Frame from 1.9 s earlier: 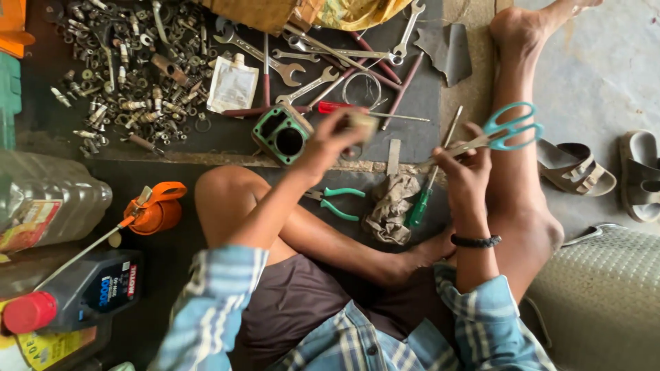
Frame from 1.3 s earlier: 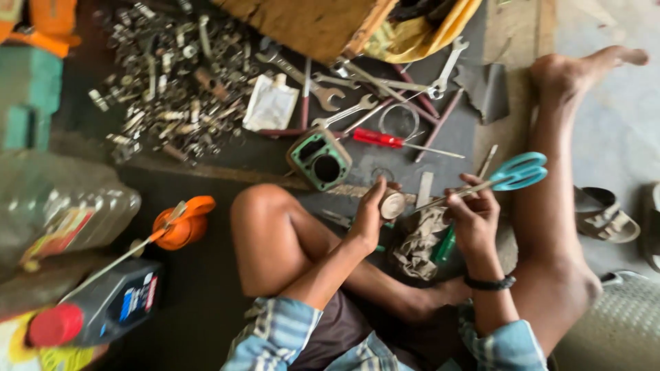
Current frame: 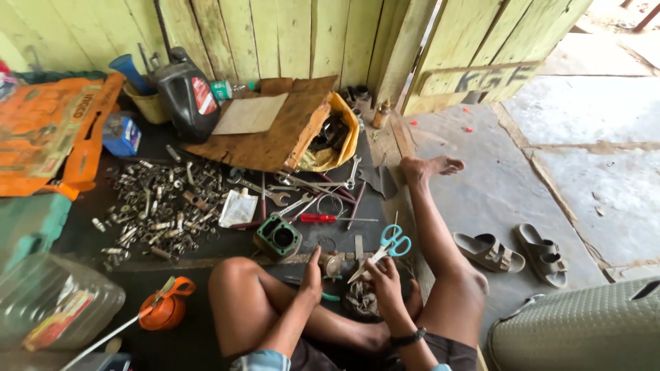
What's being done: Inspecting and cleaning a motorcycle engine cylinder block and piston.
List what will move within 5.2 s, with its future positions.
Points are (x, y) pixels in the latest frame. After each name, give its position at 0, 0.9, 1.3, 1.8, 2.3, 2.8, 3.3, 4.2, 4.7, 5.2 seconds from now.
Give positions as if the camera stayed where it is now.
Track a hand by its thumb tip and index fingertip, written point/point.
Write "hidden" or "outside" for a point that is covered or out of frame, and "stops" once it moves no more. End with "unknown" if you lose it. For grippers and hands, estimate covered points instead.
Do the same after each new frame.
metal engine piston: (332, 265) (343, 275) (340, 288) (332, 267) (337, 221) (335, 211) (333, 209) (339, 200) (338, 202) (334, 202)
turquoise-handled scissors: (382, 253) (398, 253) (401, 277) (452, 235) (390, 217) (374, 192) (397, 165) (387, 200) (384, 199) (385, 207)
left hand: (318, 247)/(334, 254) (329, 268)/(343, 264) (326, 276)/(340, 273) (314, 255)/(336, 258) (324, 211)/(340, 213) (325, 197)/(333, 201) (317, 197)/(335, 203) (325, 193)/(337, 194) (327, 193)/(336, 196) (329, 197)/(330, 197)
right hand: (370, 261)/(372, 258) (389, 272)/(390, 261) (390, 280)/(393, 276) (431, 235)/(433, 234) (370, 220)/(370, 219) (362, 196)/(362, 192) (376, 168)/(382, 165) (362, 204)/(376, 198) (360, 204)/(372, 198) (361, 210)/(364, 207)

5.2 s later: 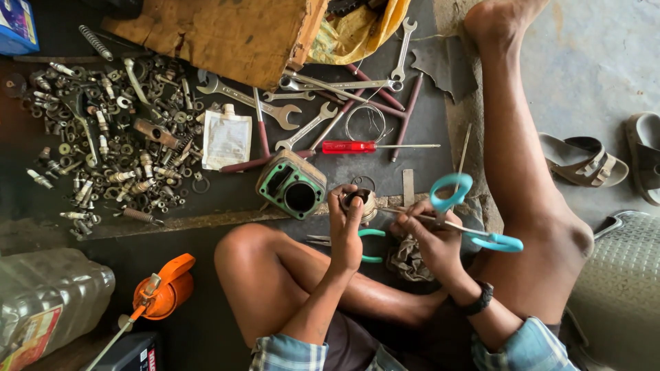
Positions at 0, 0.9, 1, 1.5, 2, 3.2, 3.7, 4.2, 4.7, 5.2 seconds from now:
metal engine piston: (362, 205) (392, 229) (393, 231) (392, 231) (361, 196) (374, 197) (364, 213) (368, 208) (347, 211) (350, 217)
turquoise-handled scissors: (445, 220) (422, 199) (419, 199) (419, 196) (454, 195) (458, 206) (457, 222) (461, 235) (435, 232) (443, 233)
left hand: (356, 200)/(354, 188) (412, 246)/(385, 216) (411, 246)/(387, 219) (416, 252)/(383, 216) (382, 205)/(348, 176) (355, 188)/(375, 190) (349, 192)/(358, 193) (332, 199)/(359, 191) (314, 193)/(340, 197) (316, 190)/(340, 197)
right hand: (406, 219)/(410, 214) (411, 210)/(410, 201) (409, 211)/(408, 201) (410, 211)/(409, 200) (413, 202)/(422, 196) (409, 205)/(416, 200) (392, 220)/(401, 218) (388, 221)/(391, 218) (365, 214)/(365, 202) (378, 218)/(377, 214)

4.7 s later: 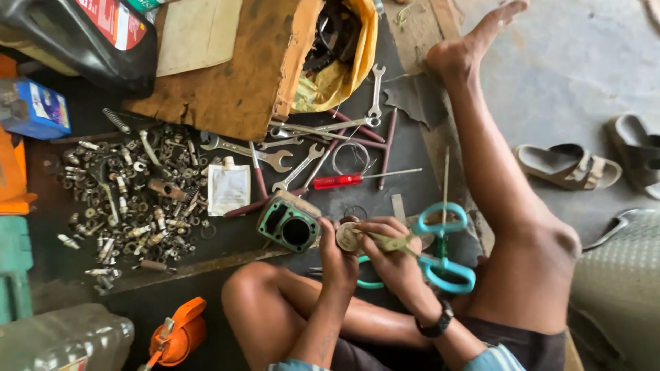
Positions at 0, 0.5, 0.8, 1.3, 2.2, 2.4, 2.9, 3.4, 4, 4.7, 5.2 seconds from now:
metal engine piston: (350, 236) (351, 242) (351, 241) (352, 242) (317, 211) (319, 212) (329, 212) (338, 219) (350, 223) stops
turquoise-handled scissors: (417, 245) (428, 246) (423, 248) (425, 235) (418, 193) (387, 192) (371, 244) stops
flat grey metal blade strip: (398, 207) (398, 207) (398, 207) (398, 207) (398, 207) (398, 207) (398, 207) (398, 191) (409, 215) (401, 227) (394, 232)
left hand: (317, 223)/(342, 223) (316, 219)/(340, 224) (316, 219)/(338, 225) (318, 218)/(337, 225) (291, 210)/(315, 192) (292, 211)/(316, 193) (308, 213)/(325, 190) (364, 226)/(335, 193) (366, 223)/(348, 202) (365, 226)/(344, 204) (366, 225)/(342, 207)
right hand: (363, 237)/(361, 226) (378, 240)/(376, 236) (375, 240)/(375, 236) (377, 238)/(376, 237) (410, 192)/(403, 199) (390, 205)/(390, 219) (403, 213)/(413, 204) (392, 200)/(413, 180) (424, 213)/(399, 210) (383, 234)/(386, 223) (374, 236)/(384, 231)

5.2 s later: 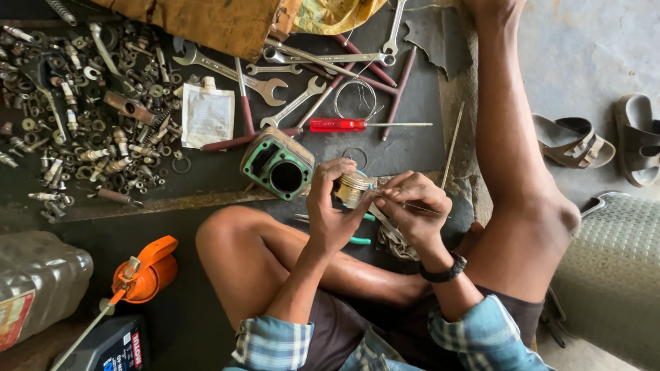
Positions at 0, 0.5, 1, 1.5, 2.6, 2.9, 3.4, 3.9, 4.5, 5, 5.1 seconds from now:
metal engine piston: (352, 189) (361, 189) (356, 190) (358, 192) (363, 181) (366, 180) (359, 189) (357, 202) (369, 207) stops
flat grey metal blade strip: (407, 204) (401, 211) (400, 209) (398, 210) (406, 204) (417, 196) (406, 204) (409, 213) (417, 220) (422, 221) (416, 223)
left hand: (373, 191)/(351, 167) (366, 192)/(359, 171) (366, 193)/(357, 172) (369, 194)/(358, 173) (382, 204)/(353, 154) (362, 214)/(361, 150) (367, 214)/(360, 168) (375, 221)/(363, 187) (388, 219)/(380, 192) stops
right hand: (377, 202)/(392, 199) (373, 211)/(389, 210) (376, 213)/(389, 208) (373, 212)/(387, 209) (383, 207)/(396, 201) (395, 204)/(410, 197) (389, 216)/(397, 202) (393, 225)/(400, 211) (393, 227)/(404, 215) stops

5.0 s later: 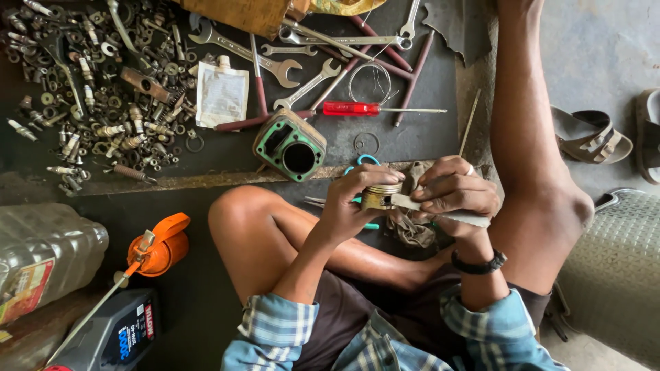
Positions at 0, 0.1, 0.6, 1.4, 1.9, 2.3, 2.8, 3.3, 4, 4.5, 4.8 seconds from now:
flat grey metal blade strip: (440, 211) (433, 212) (439, 210) (439, 209) (437, 211) (435, 212) (437, 209) (428, 213) (435, 185) (426, 205) (431, 203)
left hand: (403, 212)/(396, 180) (403, 213)/(398, 182) (400, 210)/(397, 184) (400, 209)/(395, 185) (399, 210)/(396, 186) (399, 209)/(395, 183) (399, 208)/(392, 182) (399, 206)/(394, 181) (398, 196)/(390, 174) (403, 209)/(392, 179) (404, 209)/(392, 180)
right hand: (414, 219)/(424, 208) (409, 220)/(420, 210) (415, 218)/(425, 207) (417, 223)/(426, 209) (412, 225)/(422, 212) (412, 224)/(421, 210) (411, 220)/(422, 207) (403, 219)/(416, 208) (430, 189)/(439, 184) (400, 219)/(408, 208) (405, 215)/(412, 204)

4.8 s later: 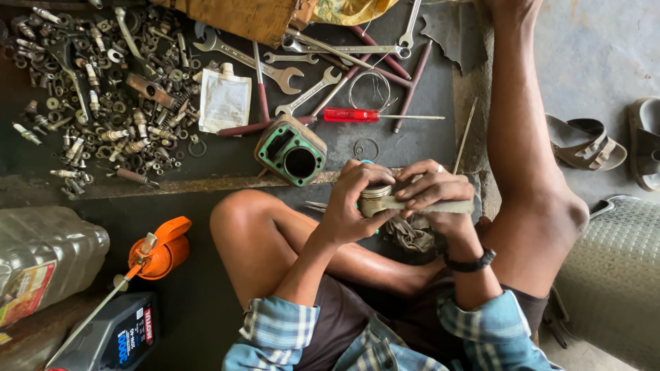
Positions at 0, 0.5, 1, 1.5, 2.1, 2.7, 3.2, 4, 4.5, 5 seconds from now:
right hand: (403, 216)/(410, 206) (406, 216)/(413, 206) (407, 220)/(411, 207) (400, 215)/(403, 204) (399, 214)/(405, 202) (400, 215)/(407, 201) (400, 218)/(406, 205) (410, 222)/(416, 207) (405, 222)/(412, 208) (412, 210)/(422, 199)

